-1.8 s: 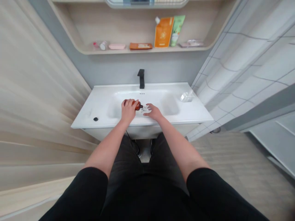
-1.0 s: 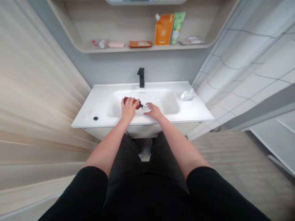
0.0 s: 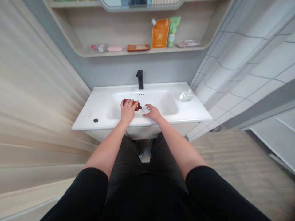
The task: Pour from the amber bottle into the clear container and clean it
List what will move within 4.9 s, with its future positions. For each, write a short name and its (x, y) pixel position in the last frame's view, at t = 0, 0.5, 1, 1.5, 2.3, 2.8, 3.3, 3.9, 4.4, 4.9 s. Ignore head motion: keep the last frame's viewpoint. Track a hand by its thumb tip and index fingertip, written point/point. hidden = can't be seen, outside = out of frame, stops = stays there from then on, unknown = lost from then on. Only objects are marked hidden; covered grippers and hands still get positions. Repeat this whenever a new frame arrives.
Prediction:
amber bottle: (132, 104) (132, 104) (132, 104) (132, 104) (132, 104) (133, 104) (133, 103) (133, 102) (134, 101) (135, 99)

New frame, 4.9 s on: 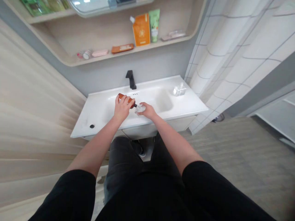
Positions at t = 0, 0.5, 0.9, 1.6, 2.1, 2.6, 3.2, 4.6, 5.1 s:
amber bottle: (127, 100) (129, 96) (130, 95) (131, 90) (133, 89) (132, 89) (113, 100) (89, 104) (89, 104)
white pump dispenser top: (86, 121) (86, 121) (86, 121) (86, 121) (86, 121) (86, 121) (86, 121) hidden (88, 111)
left hand: (129, 106)/(135, 100) (132, 103)/(138, 99) (133, 101)/(139, 98) (136, 99)/(142, 98) (137, 100)/(144, 98) (137, 101)/(144, 100) (118, 102)/(108, 95) (91, 123)/(85, 123) (94, 112)/(88, 111)

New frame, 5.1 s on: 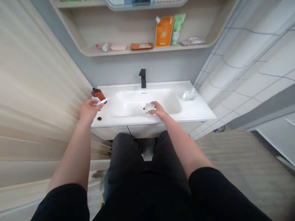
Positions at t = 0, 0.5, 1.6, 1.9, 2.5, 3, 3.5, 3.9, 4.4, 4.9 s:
white pump dispenser top: (100, 103) (142, 96) (150, 104) (150, 103) (149, 103) (149, 104) (148, 104) (147, 103) (147, 103) (154, 103)
left hand: (104, 105)/(99, 103) (144, 100)/(143, 96) (150, 106)/(152, 105) (152, 106)/(153, 102) (148, 108)/(153, 99) (151, 109)/(152, 101) (150, 109)/(149, 99) (149, 107)/(150, 99) (151, 108)/(150, 99) (141, 110)/(140, 103)

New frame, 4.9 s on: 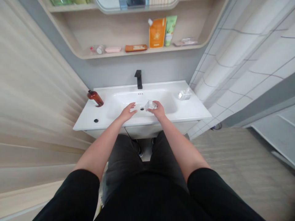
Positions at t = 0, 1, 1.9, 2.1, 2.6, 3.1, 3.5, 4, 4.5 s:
amber bottle: (96, 99) (96, 99) (96, 99) (96, 99) (135, 103) (141, 105) (145, 106) stops
clear container: (151, 106) (193, 106) stops
black bottle cap: (96, 120) (96, 120) (96, 120) (96, 120) (96, 120) (96, 120) (96, 120) (108, 116) (141, 99)
white pump dispenser top: (150, 103) (197, 103) stops
left hand: (137, 111)/(136, 104) (132, 115)/(132, 114) (87, 100)/(70, 96) (97, 98)/(80, 93) (137, 103)/(131, 97) (122, 110)/(117, 105) (101, 122)/(93, 119) (110, 117)/(108, 116) (142, 101)/(139, 99)
right hand: (147, 109)/(151, 103) (155, 115)/(154, 114) (145, 111)/(145, 112) (145, 111)/(145, 112) (139, 117)/(140, 105) unknown

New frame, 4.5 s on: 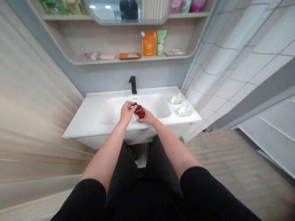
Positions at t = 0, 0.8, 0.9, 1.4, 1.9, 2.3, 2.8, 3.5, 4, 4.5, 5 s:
amber bottle: (140, 112) (139, 112) (138, 112) (139, 112) (142, 110) (178, 113) (188, 110) stops
clear container: (185, 110) (185, 110) (185, 110) (185, 110) (185, 110) hidden hidden hidden (184, 107) (168, 110) (146, 114)
black bottle cap: (136, 104) (136, 105) (135, 107) (135, 105) (141, 100) (181, 105) (192, 103) stops
white pump dispenser top: (189, 107) (189, 107) (189, 107) (189, 107) (189, 107) hidden hidden hidden hidden hidden (150, 108)
left hand: (136, 106)/(133, 105) (137, 106)/(137, 101) (135, 105)/(135, 100) (137, 107)/(134, 101) (131, 113)/(129, 110) (123, 121)/(122, 121) (124, 121)/(123, 122) (124, 121)/(123, 122) (124, 121)/(123, 122) (124, 121)/(123, 122) (127, 121)/(126, 118)
right hand: (136, 121)/(138, 111) (136, 122)/(137, 111) (136, 122)/(137, 112) (136, 122)/(137, 111) (137, 116)/(140, 108) (170, 116)/(179, 113) (180, 113)/(189, 111) (199, 101)/(200, 102) (189, 100)/(191, 101) unknown

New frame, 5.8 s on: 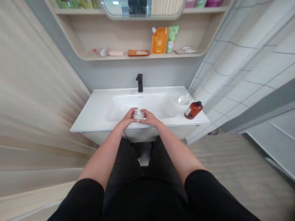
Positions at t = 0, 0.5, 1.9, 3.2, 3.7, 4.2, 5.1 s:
white pump dispenser top: (139, 113) (136, 114) (137, 112) (137, 113) (135, 110) (133, 106) (94, 117)
left hand: (139, 121)/(138, 111) (139, 121)/(137, 115) (139, 114)/(137, 113) (141, 117)/(137, 111) (140, 113)/(137, 111) (137, 108)/(134, 107) (97, 119)/(94, 116)

